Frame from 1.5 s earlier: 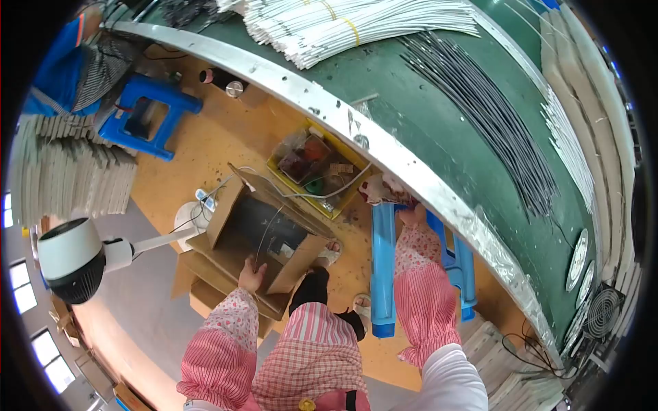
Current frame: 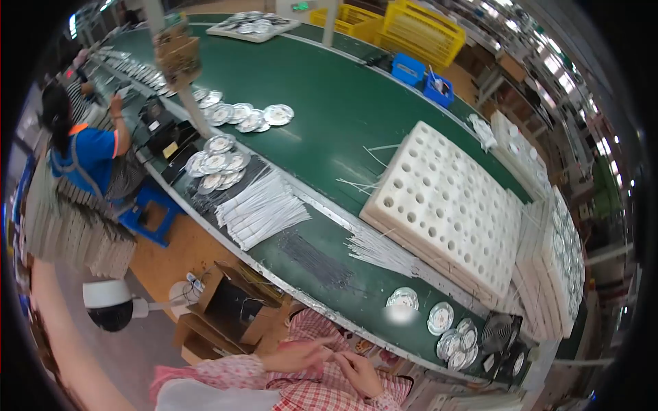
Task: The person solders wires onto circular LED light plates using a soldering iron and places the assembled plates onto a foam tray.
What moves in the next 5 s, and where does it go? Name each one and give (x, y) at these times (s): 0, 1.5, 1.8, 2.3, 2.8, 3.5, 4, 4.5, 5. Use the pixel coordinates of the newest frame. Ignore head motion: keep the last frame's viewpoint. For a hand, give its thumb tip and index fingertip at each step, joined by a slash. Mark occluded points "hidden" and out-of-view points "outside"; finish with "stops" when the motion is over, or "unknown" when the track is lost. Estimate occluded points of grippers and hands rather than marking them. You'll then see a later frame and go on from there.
soldering iron: hidden (500, 366) (471, 404) (426, 349) (411, 354) (430, 353) (437, 337) (434, 330) (431, 334)
thin solder wire: hidden (355, 311) (354, 289) (376, 302) hidden hidden hidden (386, 301) (385, 306)
round LED plate: (402, 303) (402, 303) (403, 309) (408, 323) (403, 340) (419, 330) (424, 322) stops
left hand: (321, 353)/(322, 351) (396, 312)/(396, 306) (395, 322)/(409, 301) (402, 321)/(397, 320) (400, 276)/(401, 271) (410, 264)/(412, 257) (402, 266)/(403, 261) (416, 319)/(421, 317) (414, 324)/(419, 322)
right hand: (338, 359)/(335, 357) (505, 369)/(505, 361) (481, 396)/(481, 391) (416, 345)/(426, 339) (395, 352)/(411, 342) (424, 339)/(436, 332) (428, 329)/(437, 325) (424, 325)/(434, 320) (422, 329)/(433, 325)

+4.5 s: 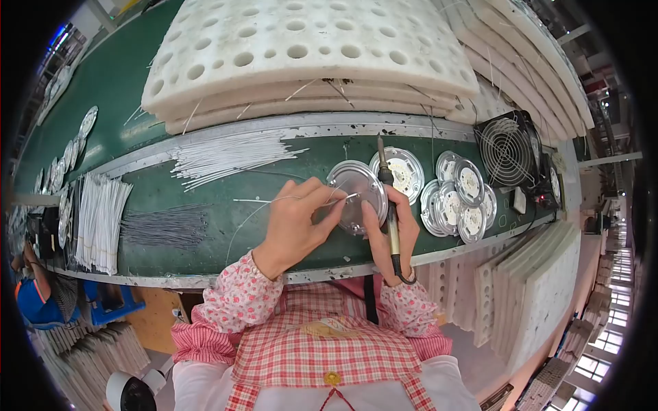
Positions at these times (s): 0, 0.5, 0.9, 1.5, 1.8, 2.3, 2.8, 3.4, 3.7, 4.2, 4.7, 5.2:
soldering iron: (390, 206) (385, 217) (374, 208) (361, 218) (366, 225) (381, 251) (389, 236) (393, 249) (377, 246) (386, 258) (381, 255) (370, 228)
thin solder wire: (252, 214) (254, 225) (258, 212) (255, 220) (242, 229) (252, 227) (264, 228) (253, 251) (255, 249) (255, 244) (259, 245) (253, 241)
round LED plate: (357, 197) (354, 207) (336, 221) (329, 222) stops
white wire: (283, 201) (282, 213) (263, 220) (255, 237) (249, 234) (248, 235) (252, 234) (244, 236) stops
left hand: (337, 207)/(341, 198) (338, 219)/(343, 210) (318, 227)/(321, 216) (332, 219)/(314, 209) (311, 228)/(304, 230) (316, 227)/(307, 232) (327, 225)/(320, 227) (301, 238)/(324, 214) (300, 240)/(323, 213) (303, 237)/(323, 216) (305, 237)/(320, 218) (304, 239)/(316, 224)
right hand: (364, 207)/(378, 188) (361, 218)/(376, 199) (328, 263)/(358, 197) (321, 253)/(353, 196) (344, 240)/(354, 220) (371, 247)/(364, 238) (382, 234)/(370, 231) (387, 243)/(376, 233) (362, 246)/(358, 228) (376, 252)/(374, 241) (377, 247)/(368, 239) (353, 229)/(361, 207)

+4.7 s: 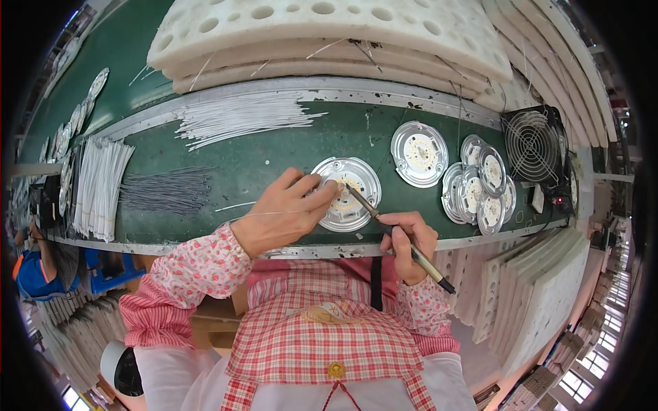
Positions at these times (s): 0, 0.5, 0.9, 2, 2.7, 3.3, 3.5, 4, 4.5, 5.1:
soldering iron: (398, 236) (390, 205) (380, 185) (475, 234) (428, 178) (393, 226) (394, 185) (373, 206) (377, 164) (397, 186)
thin solder wire: (265, 214) (259, 209) hidden hidden hidden hidden hidden (161, 202) (184, 187) (253, 190)
round LED plate: (344, 194) (345, 194) (353, 186) outside outside stops
round LED plate: (419, 154) (419, 154) (419, 154) (419, 154) (423, 153) (380, 170) (367, 177) (361, 202) (375, 191) (373, 194)
white wire: (249, 203) (244, 205) (297, 144) (447, 20) (490, 14) hidden hidden hidden hidden hidden
gray wire: hidden hidden hidden hidden hidden hidden hidden hidden (272, 176) (298, 191)
left hand: (316, 208)/(335, 189) (315, 211)/(329, 196) (341, 194)/(335, 170) outside outside (259, 218)/(246, 222) (208, 179)/(203, 172) (217, 184)/(214, 177) (296, 177)/(302, 168) (346, 195)/(351, 184)
right hand: (395, 227)/(385, 217) (370, 205)/(382, 180) (359, 182)/(369, 150) (465, 231)/(479, 219) (414, 188)/(430, 160) (383, 203)/(389, 196) (385, 192)/(387, 172) (332, 236)/(353, 182) (410, 206)/(381, 153) (400, 222)/(380, 157)

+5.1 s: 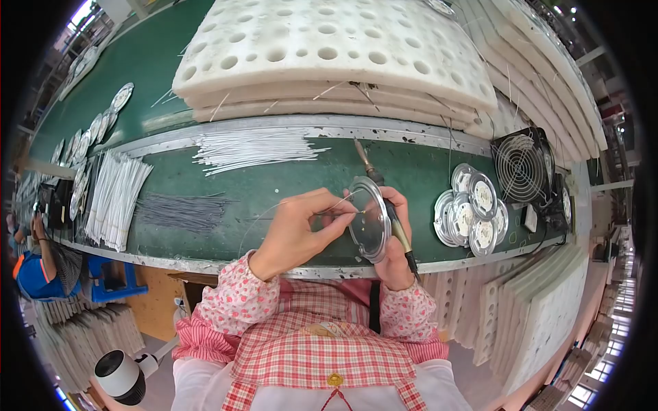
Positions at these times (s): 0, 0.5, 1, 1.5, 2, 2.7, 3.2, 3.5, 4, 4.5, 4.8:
soldering iron: (389, 211) (379, 204) (362, 212) (402, 257) (397, 260) (397, 263) (384, 267) (389, 277) (395, 265) (392, 263) (385, 269)
thin solder wire: (265, 213) (267, 207) (269, 201) (271, 196) (283, 188) (284, 191) (284, 214) (285, 216) (280, 216) (279, 213) (280, 207)
round LED plate: (369, 219) (349, 220) (337, 215) (340, 223) stops
gray wire: (303, 216) (317, 217) hidden hidden hidden hidden (253, 219) stops
left hand: (345, 220)/(349, 211) (336, 215)/(337, 213) (338, 207)/(323, 194) (334, 220)/(325, 219) (334, 223)/(324, 218) (336, 228)/(333, 223) (333, 228)/(336, 220) (336, 228)/(333, 225) (334, 225)/(328, 221) (332, 225)/(330, 218) (335, 222)/(332, 215)
right hand: (390, 240)/(375, 186) (325, 258)/(361, 198) (326, 241)/(353, 195) (397, 254)/(390, 242) (390, 258)/(384, 247) (389, 258)/(382, 249) (383, 267)/(377, 257) (384, 273)/(380, 260) (388, 258)/(385, 249) (382, 250)/(378, 244) (374, 255)/(373, 249)

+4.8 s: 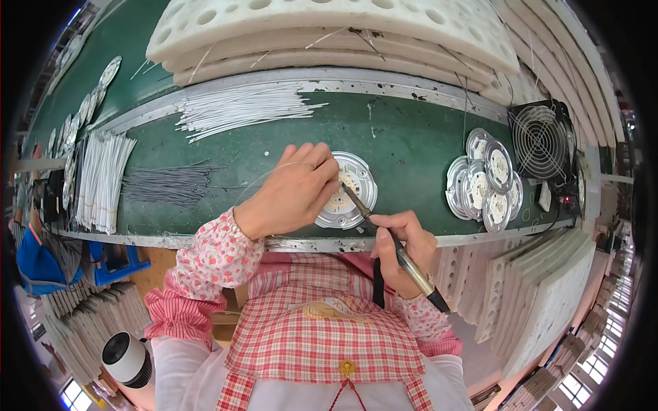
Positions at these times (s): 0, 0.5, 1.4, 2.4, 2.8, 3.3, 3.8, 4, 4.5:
soldering iron: (391, 245) (382, 249) (389, 211) (413, 215) (419, 212) (413, 207) (387, 223) (382, 185) (378, 188)
thin solder wire: (269, 173) (250, 195) (238, 201) (241, 104) (263, 132) (297, 174) hidden hidden hidden
round LED plate: (340, 190) (340, 190) (340, 190) (377, 196) (379, 188) (380, 177) (374, 204) (354, 189) (340, 191)
gray wire: (243, 186) (243, 186) hidden (309, 165) (304, 148) (288, 143) (292, 139) (299, 124) (307, 124)
white wire: hidden hidden hidden hidden (236, 113) (276, 183) (246, 202) (256, 192) (254, 200)
left hand: (334, 188)/(330, 180) (315, 202)/(335, 182) (285, 231)/(277, 216) (288, 114)/(285, 108) (263, 104)/(262, 97) (361, 185)/(361, 180) (347, 204)/(349, 188) (335, 186)/(342, 172) (346, 190)/(325, 175)
right hand: (379, 227)/(377, 220) (373, 237)/(371, 227) (351, 220)/(368, 195) (402, 223)/(398, 207) (399, 212)/(406, 196) (387, 197)/(400, 182) (336, 252)/(372, 165) (328, 229)/(371, 147) (330, 217)/(376, 155)

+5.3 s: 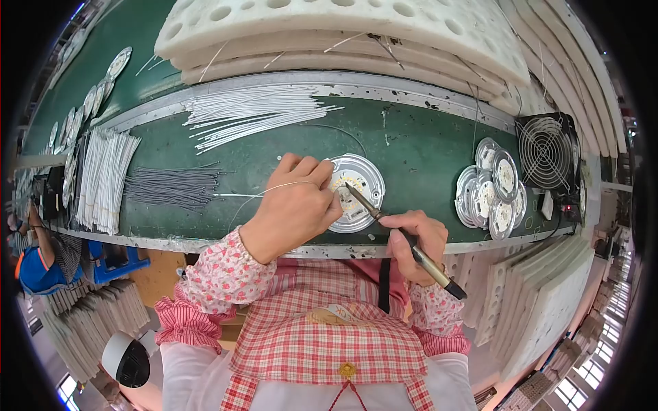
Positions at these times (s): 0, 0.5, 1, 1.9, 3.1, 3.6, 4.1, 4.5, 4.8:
soldering iron: (404, 238) (415, 226) (417, 232) (441, 214) (536, 120) (530, 247) (494, 220) (498, 245) (485, 239)
thin solder wire: (262, 192) (278, 191) (263, 213) hidden hidden hidden hidden hidden (391, 127)
round LED plate: (349, 193) (349, 193) (349, 193) (411, 187) outside stops
white wire: (255, 195) (258, 196) (253, 196) (297, 224) hidden hidden hidden hidden hidden
bunch of round LED plates: hidden hidden hidden (85, 89) (92, 92) (120, 99) (461, 241) (522, 185) (500, 172)
left hand: (331, 197)/(320, 200) (338, 198)/(326, 199) (315, 210)/(344, 186) (145, 104)/(141, 104) (104, 108)/(98, 89) (81, 100)/(83, 81) (325, 175)/(375, 125) (448, 199)/(475, 148) (449, 176)/(455, 127)
right hand: (390, 232)/(386, 221) (403, 220)/(393, 212) (407, 224)/(398, 214) (394, 229)/(447, 162) (526, 97)/(527, 60) (519, 242)/(532, 222) (476, 226)/(495, 209) (480, 244)/(499, 234) (467, 239)/(484, 228)

